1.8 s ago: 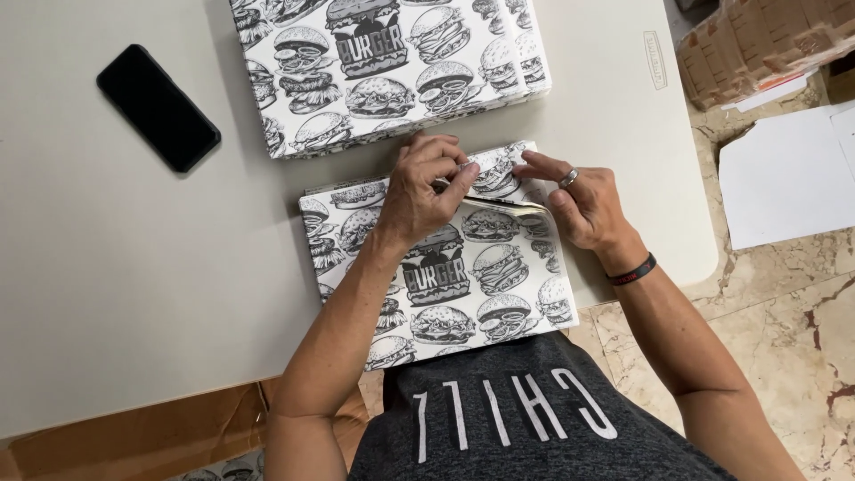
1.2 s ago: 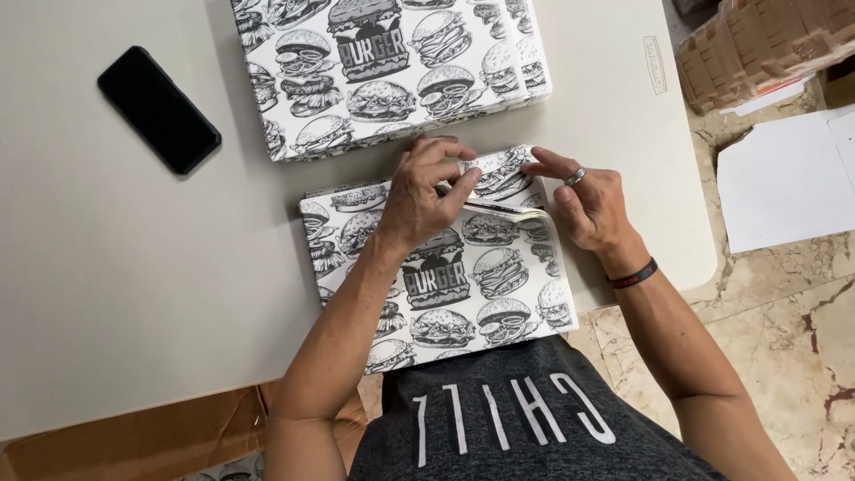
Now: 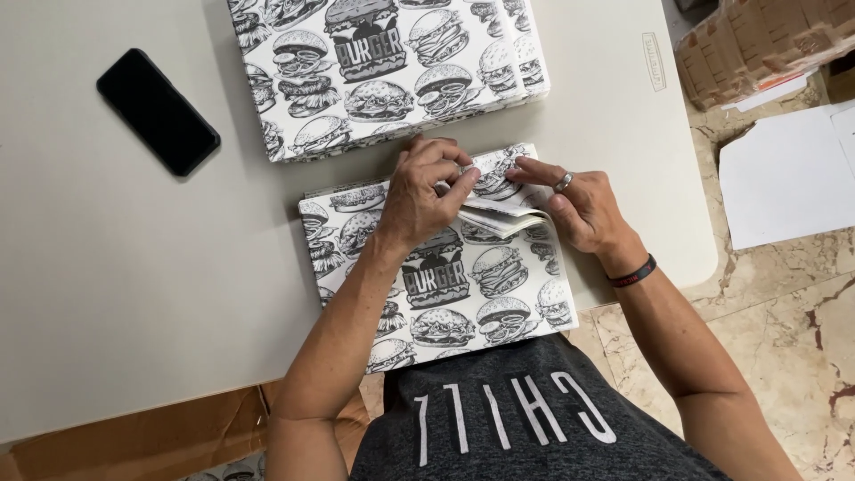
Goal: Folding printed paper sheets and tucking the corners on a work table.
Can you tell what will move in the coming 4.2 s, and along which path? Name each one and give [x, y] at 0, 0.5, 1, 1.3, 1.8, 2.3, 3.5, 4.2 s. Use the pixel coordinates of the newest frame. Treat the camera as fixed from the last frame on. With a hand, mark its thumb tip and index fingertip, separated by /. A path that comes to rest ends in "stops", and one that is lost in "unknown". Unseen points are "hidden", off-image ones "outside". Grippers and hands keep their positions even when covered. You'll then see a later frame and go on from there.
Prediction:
right hand: [553, 199]/[515, 155] [557, 189]/[528, 148] [576, 186]/[542, 142] [552, 195]/[519, 151] [567, 183]/[538, 141] stops

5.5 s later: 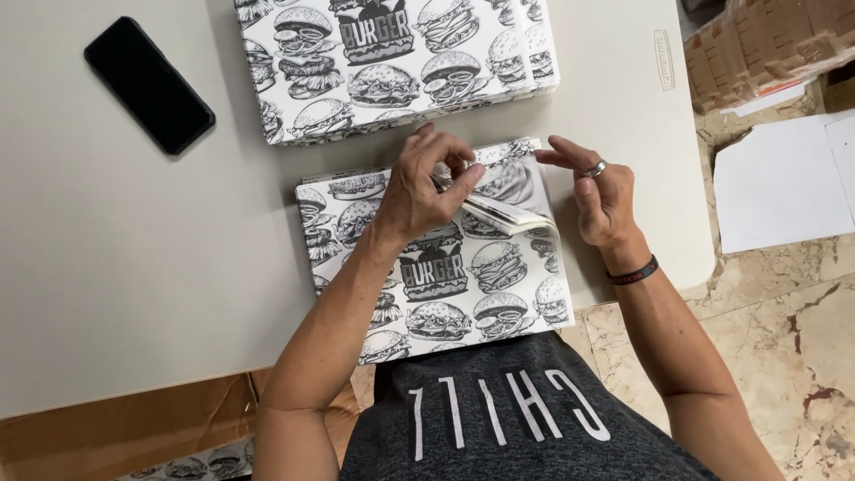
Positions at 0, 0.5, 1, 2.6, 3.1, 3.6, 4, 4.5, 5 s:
left hand: [480, 167]/[466, 177] [483, 170]/[457, 191] [481, 162]/[469, 176] [478, 163]/[467, 192] [477, 154]/[466, 190] [475, 172]/[471, 199] [487, 171]/[464, 199] [487, 171]/[458, 190] [477, 162]/[464, 195]
right hand: [580, 179]/[547, 133] [564, 183]/[533, 142] [588, 179]/[547, 137] unknown

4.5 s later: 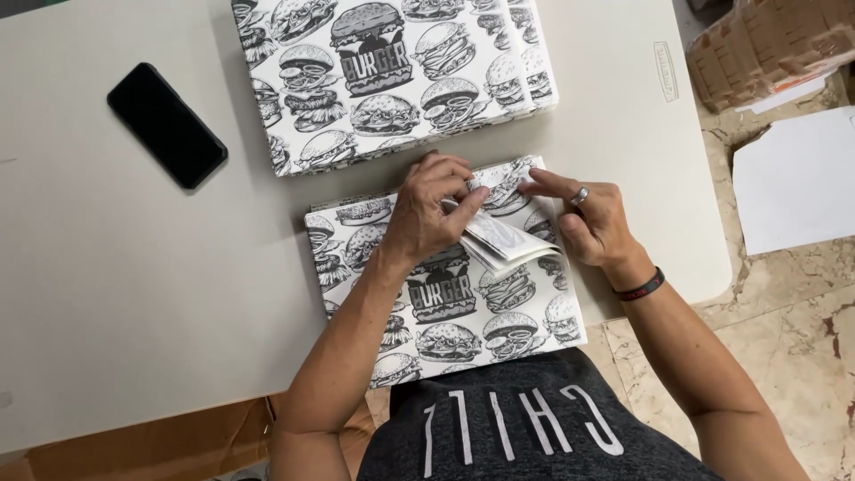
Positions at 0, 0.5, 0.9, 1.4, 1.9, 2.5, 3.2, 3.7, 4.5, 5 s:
right hand: [569, 220]/[530, 165] [594, 190]/[557, 155] [572, 189]/[543, 154] [572, 187]/[542, 155] [563, 206]/[529, 164] [572, 191]/[543, 155] [563, 211]/[528, 167] [572, 196]/[543, 154] [571, 196]/[540, 158] [598, 186]/[559, 152]

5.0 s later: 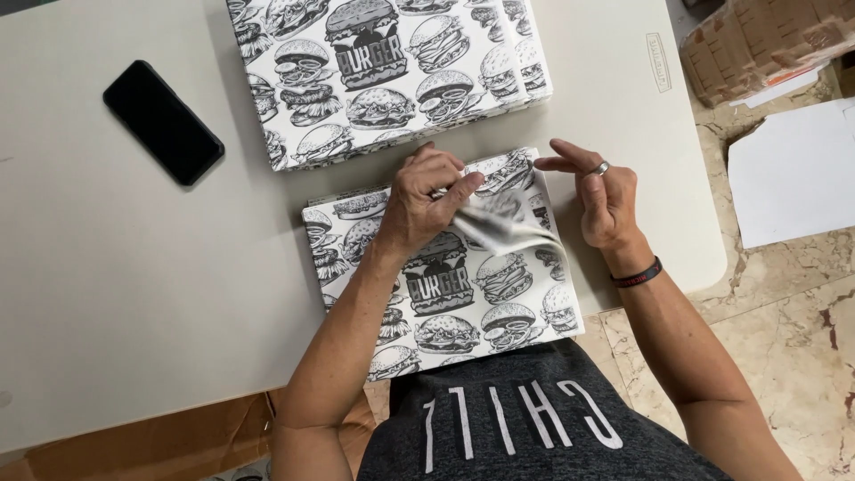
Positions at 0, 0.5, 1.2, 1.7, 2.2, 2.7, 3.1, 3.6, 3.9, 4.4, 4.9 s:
left hand: [479, 180]/[458, 203] [483, 183]/[458, 203] [484, 195]/[476, 193] [479, 197]/[477, 192] [479, 196]/[475, 196] [483, 190]/[459, 206] [487, 194]/[475, 172] [481, 180]/[460, 200] [481, 185]/[468, 181] [484, 184]/[457, 202] [481, 178]/[456, 206]
right hand: [593, 175]/[554, 142] [565, 194]/[527, 153] [531, 203]/[532, 206] [528, 208]/[536, 213] [526, 211]/[538, 213] [565, 178]/[536, 148] [577, 199]/[543, 149] [561, 190]/[533, 149] [583, 191]/[550, 143] [560, 193]/[529, 151] [577, 177]/[542, 144]

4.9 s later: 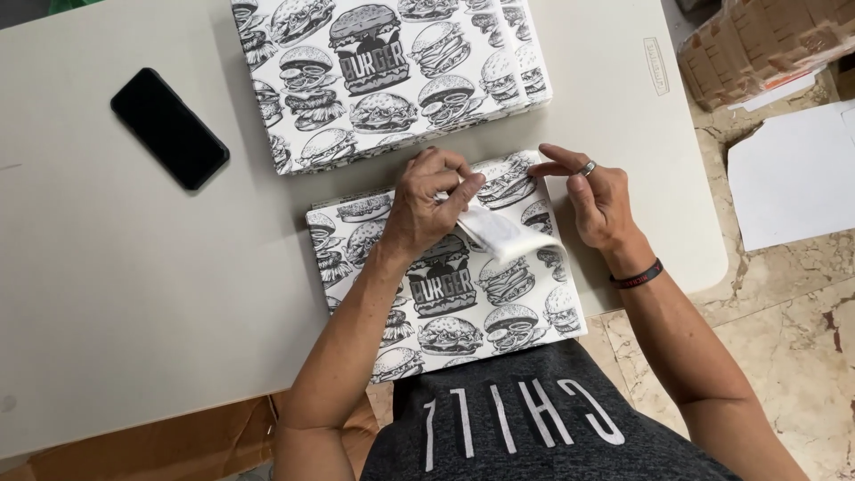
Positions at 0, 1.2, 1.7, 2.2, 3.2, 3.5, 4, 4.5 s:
left hand: [483, 179]/[458, 207] [480, 184]/[460, 200] [483, 183]/[456, 205] [483, 183]/[466, 205] [485, 198]/[483, 188] [476, 199]/[470, 197] [487, 193]/[465, 210] [485, 201]/[472, 202]
right hand: [576, 177]/[542, 145] [585, 180]/[551, 147] [566, 190]/[532, 152] [574, 178]/[539, 146] [516, 194]/[531, 200] [556, 175]/[551, 150] [561, 186]/[527, 163] [522, 201]/[527, 182]

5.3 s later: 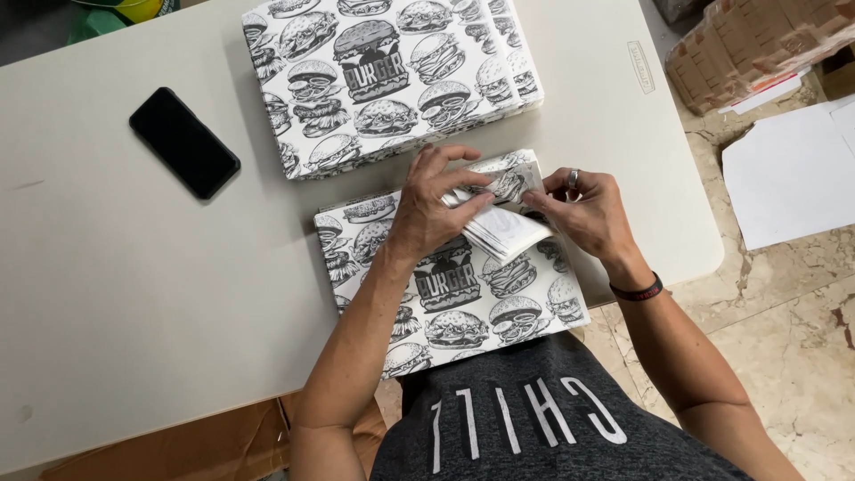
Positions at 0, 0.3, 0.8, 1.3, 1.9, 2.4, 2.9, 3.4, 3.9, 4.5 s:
left hand: [487, 195]/[488, 182] [485, 200]/[483, 196] [495, 197]/[488, 181] [474, 203]/[475, 207] [485, 203]/[483, 200] [492, 197]/[496, 187] [486, 193]/[486, 186] [465, 173]/[468, 209] [484, 186]/[465, 192] [487, 182]/[468, 206]
right hand: [518, 198]/[527, 198] [538, 179]/[533, 184] [520, 194]/[524, 196] [529, 188]/[528, 192] [525, 191]/[527, 195] [519, 199]/[525, 200] [520, 194]/[525, 197] [562, 182]/[526, 158] [577, 178]/[534, 150] [557, 183]/[527, 152]

